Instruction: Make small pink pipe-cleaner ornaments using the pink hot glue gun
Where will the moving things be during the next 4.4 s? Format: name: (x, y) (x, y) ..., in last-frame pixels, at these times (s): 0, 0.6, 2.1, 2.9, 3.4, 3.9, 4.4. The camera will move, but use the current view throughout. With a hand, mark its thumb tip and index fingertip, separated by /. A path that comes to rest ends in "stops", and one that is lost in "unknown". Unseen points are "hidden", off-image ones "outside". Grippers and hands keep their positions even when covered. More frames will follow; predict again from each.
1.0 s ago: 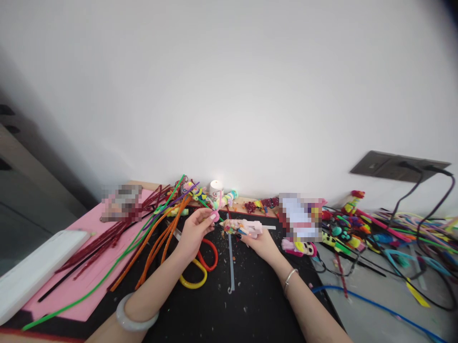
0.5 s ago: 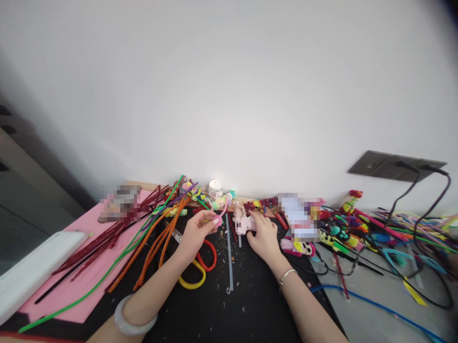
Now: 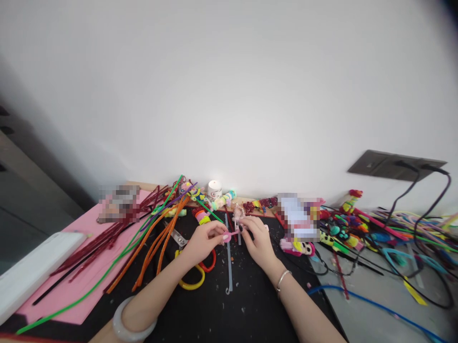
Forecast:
pink pipe-cleaner coil: (228, 236) (223, 229) (223, 227) (223, 227) (223, 227) (226, 229) (227, 231)
left hand: (231, 237)/(228, 234) (227, 228)/(222, 225) (227, 224)/(220, 223) (229, 227)/(220, 223) (229, 228)/(220, 222) (232, 232)/(222, 224) (233, 235)/(223, 226)
right hand: (244, 228)/(236, 220) (241, 227)/(233, 230) (234, 233)/(224, 234) (233, 233)/(225, 234) (233, 234)/(225, 235) (234, 236)/(227, 235) (232, 235)/(227, 239)

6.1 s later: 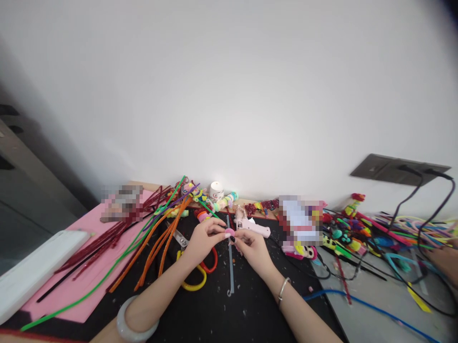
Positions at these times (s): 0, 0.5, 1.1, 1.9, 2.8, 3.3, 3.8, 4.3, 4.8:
left hand: (233, 235)/(225, 227) (232, 234)/(225, 226) (231, 234)/(226, 226) (230, 231)/(229, 224) (227, 230)/(225, 222) (224, 222)/(221, 217) (220, 216)/(217, 219) (219, 214)/(211, 228) (221, 216)/(217, 223)

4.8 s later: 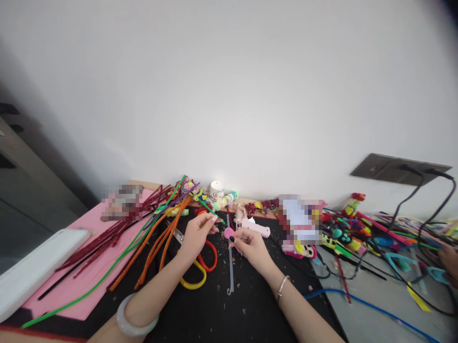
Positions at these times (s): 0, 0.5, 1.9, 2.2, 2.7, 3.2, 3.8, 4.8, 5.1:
pink pipe-cleaner coil: (229, 233) (230, 234) (228, 235) (228, 235) (228, 234) (225, 228) (228, 236) (231, 243) (231, 244)
left hand: (220, 215)/(217, 222) (230, 229)/(229, 238) (224, 221)/(219, 228) (217, 211)/(217, 227) (230, 231)/(231, 229) (228, 227)/(227, 224) (235, 235)/(229, 233) (238, 244)/(233, 240) (237, 243)/(231, 240)
right hand: (229, 238)/(230, 241) (229, 239)/(229, 240) (228, 241)/(230, 242) (229, 240)/(231, 242) (229, 240)/(229, 241) (231, 237)/(229, 236) (235, 229)/(238, 238) (236, 230)/(241, 241) (235, 231)/(242, 242)

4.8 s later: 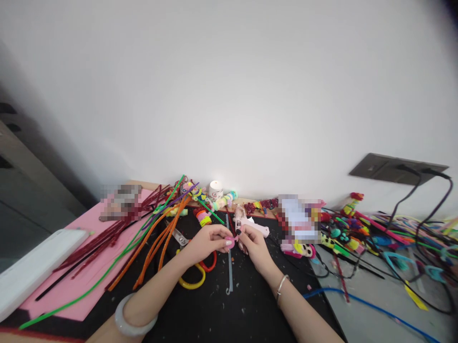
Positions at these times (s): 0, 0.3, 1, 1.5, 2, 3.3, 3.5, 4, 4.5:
pink hot glue gun: (246, 222) (246, 222) (244, 223) (245, 223) (255, 217) (249, 224) stops
pink pipe-cleaner coil: (230, 243) (230, 244) (224, 232) (222, 226) (220, 223) (220, 222) stops
left hand: (237, 244)/(232, 240) (237, 243)/(230, 240) (232, 231)/(225, 229) (227, 224)/(222, 222) (224, 221)/(219, 220) stops
right hand: (235, 229)/(240, 241) (234, 231)/(241, 242) (249, 228)/(247, 221) (251, 232)/(249, 216) (252, 223)/(250, 216) (242, 230)/(244, 229) stops

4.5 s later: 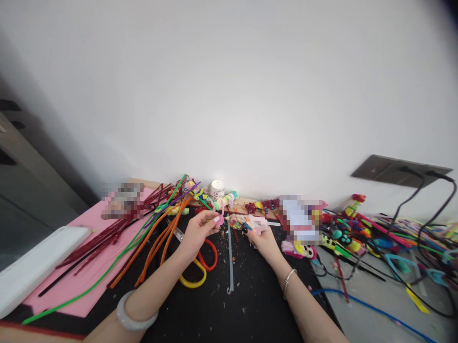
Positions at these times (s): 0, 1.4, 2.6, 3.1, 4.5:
pink pipe-cleaner coil: (220, 219) (219, 219) (226, 233) (225, 229) (226, 229)
left hand: (224, 219)/(219, 217) (222, 217)/(219, 216) (229, 231)/(227, 229) (228, 227)/(225, 225) (231, 227)/(225, 224)
right hand: (244, 230)/(245, 228) (248, 227)/(245, 220) (247, 228)/(241, 233) (242, 231)/(237, 237) (233, 235)/(230, 241)

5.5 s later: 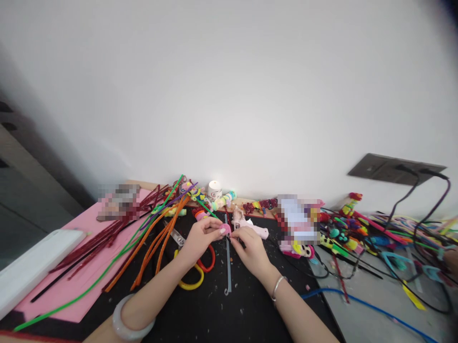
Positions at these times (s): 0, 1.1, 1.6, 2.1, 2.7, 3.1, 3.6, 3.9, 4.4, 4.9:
pink pipe-cleaner coil: (225, 230) (229, 232) (229, 232) (229, 232) (234, 227) stops
left hand: (230, 231)/(223, 226) (228, 235)/(225, 228) (228, 237)/(226, 228) (228, 237)/(226, 227) (221, 230)/(226, 230) (222, 232)/(227, 233) (224, 230)/(221, 228) (220, 231)/(222, 232) stops
right hand: (231, 235)/(229, 241) (234, 232)/(228, 236) (233, 232)/(229, 236) (231, 232)/(230, 239) (236, 227)/(235, 235) stops

